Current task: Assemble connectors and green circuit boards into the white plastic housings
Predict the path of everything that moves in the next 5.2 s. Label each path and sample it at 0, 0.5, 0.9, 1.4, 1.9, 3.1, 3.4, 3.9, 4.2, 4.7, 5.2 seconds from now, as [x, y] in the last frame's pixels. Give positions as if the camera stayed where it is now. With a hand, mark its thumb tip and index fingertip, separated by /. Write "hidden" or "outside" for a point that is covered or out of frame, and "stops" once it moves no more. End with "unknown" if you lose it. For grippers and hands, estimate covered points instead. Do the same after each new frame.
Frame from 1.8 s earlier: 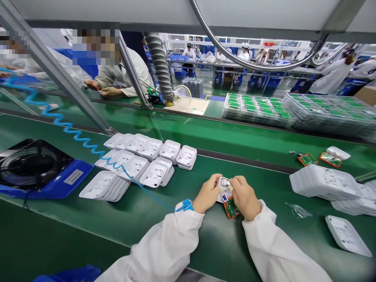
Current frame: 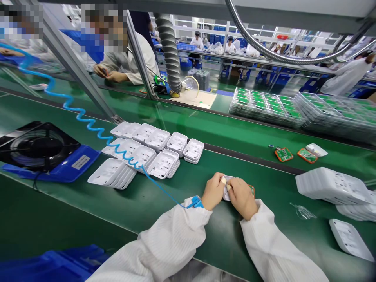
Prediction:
green circuit board with orange rim and wired connectors: [251, 191] [251, 192] [250, 197] [249, 205] [248, 214] [250, 138] stops
white plastic housing: [227, 189] [229, 189] [229, 187] [230, 191] [234, 188] [259, 132] stops
green circuit board with orange rim and wired connectors: [284, 154] [284, 154] [284, 154] [284, 154] [284, 154] [227, 204] [229, 205] [228, 200] [226, 203] [225, 202] [229, 202]
left hand: [224, 179]/[227, 178] [224, 182]/[226, 177] [222, 180]/[226, 174] [224, 180]/[229, 175] [225, 179]/[230, 174] [219, 178]/[223, 175] [218, 181]/[224, 178] [224, 183]/[228, 182] [231, 185]/[230, 179] [227, 188]/[230, 182] [227, 191]/[232, 187]
right hand: [232, 188]/[228, 189] [230, 187]/[228, 190] [233, 191]/[231, 190] [233, 190]/[235, 184] [233, 193]/[231, 185] [246, 185]/[243, 182] [245, 179]/[242, 179] [248, 183]/[246, 182] [241, 186]/[238, 187] [239, 189]/[234, 188] [240, 189]/[235, 189]

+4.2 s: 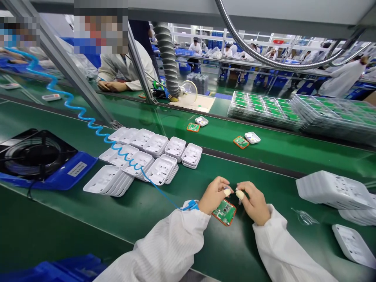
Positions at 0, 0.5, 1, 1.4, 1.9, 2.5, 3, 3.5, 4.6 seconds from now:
green circuit board with orange rim and wired connectors: [224, 211] [223, 210] [227, 210] [228, 210] [228, 212] [228, 208] [232, 223] [233, 217] [236, 204]
white plastic housing: [192, 154] [192, 154] [192, 154] [192, 154] [192, 154] [192, 154] [193, 153] [221, 184] [225, 187]
left hand: [230, 191]/[229, 184] [226, 193]/[229, 187] [227, 197]/[231, 193] [226, 197]/[230, 195] [225, 196]/[230, 198] [225, 203]/[226, 203] [187, 144]/[189, 143] [217, 175]/[221, 172] [221, 181]/[222, 178]
right hand: [240, 192]/[237, 193] [238, 194]/[233, 194] [239, 194]/[234, 195] [238, 195]/[234, 196] [235, 196]/[232, 200] [229, 186]/[233, 186] [229, 186]/[230, 189] [234, 187]/[230, 185] [232, 186]/[231, 183]

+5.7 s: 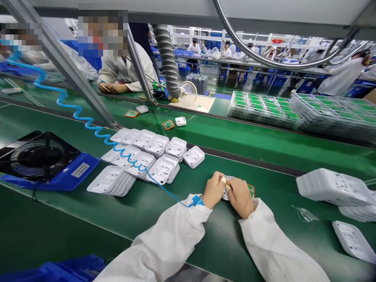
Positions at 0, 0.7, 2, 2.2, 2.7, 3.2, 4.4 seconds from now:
right hand: [229, 187]/[227, 189] [240, 186]/[237, 184] [232, 188]/[231, 188] [234, 188]/[231, 188] [234, 189]/[230, 188] [230, 190]/[228, 189] [231, 187]/[229, 188]

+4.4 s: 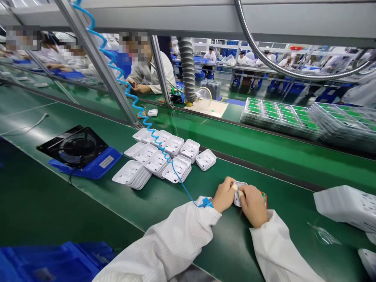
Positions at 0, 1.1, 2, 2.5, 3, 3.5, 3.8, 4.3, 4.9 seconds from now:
green circuit board with orange rim and wired connectors: [264, 200] hidden hidden hidden [253, 222] [254, 215] [254, 213] [252, 214] [252, 215]
left hand: [235, 185]/[237, 185] [232, 189]/[234, 180] [231, 189]/[235, 180] [232, 191]/[241, 182] stops
right hand: [242, 193]/[240, 194] [243, 194]/[243, 190] [242, 195]/[242, 197] [243, 197]/[241, 184] [245, 197]/[243, 190] [243, 195]/[242, 185] stops

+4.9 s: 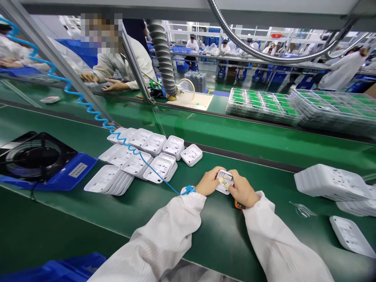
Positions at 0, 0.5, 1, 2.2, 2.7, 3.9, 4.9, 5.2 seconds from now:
green circuit board with orange rim and wired connectors: [239, 204] [242, 193] [229, 169] [228, 170] [227, 174] stops
white plastic housing: [224, 182] [225, 175] [226, 153] [226, 154] [224, 158] stops
left hand: [221, 181]/[226, 172] [223, 172]/[224, 165] [222, 152]/[223, 149] [223, 156]/[224, 151] [220, 159]/[221, 155] stops
right hand: [229, 185]/[227, 176] [230, 170]/[229, 172] [232, 150]/[229, 151] [231, 152]/[229, 152] stops

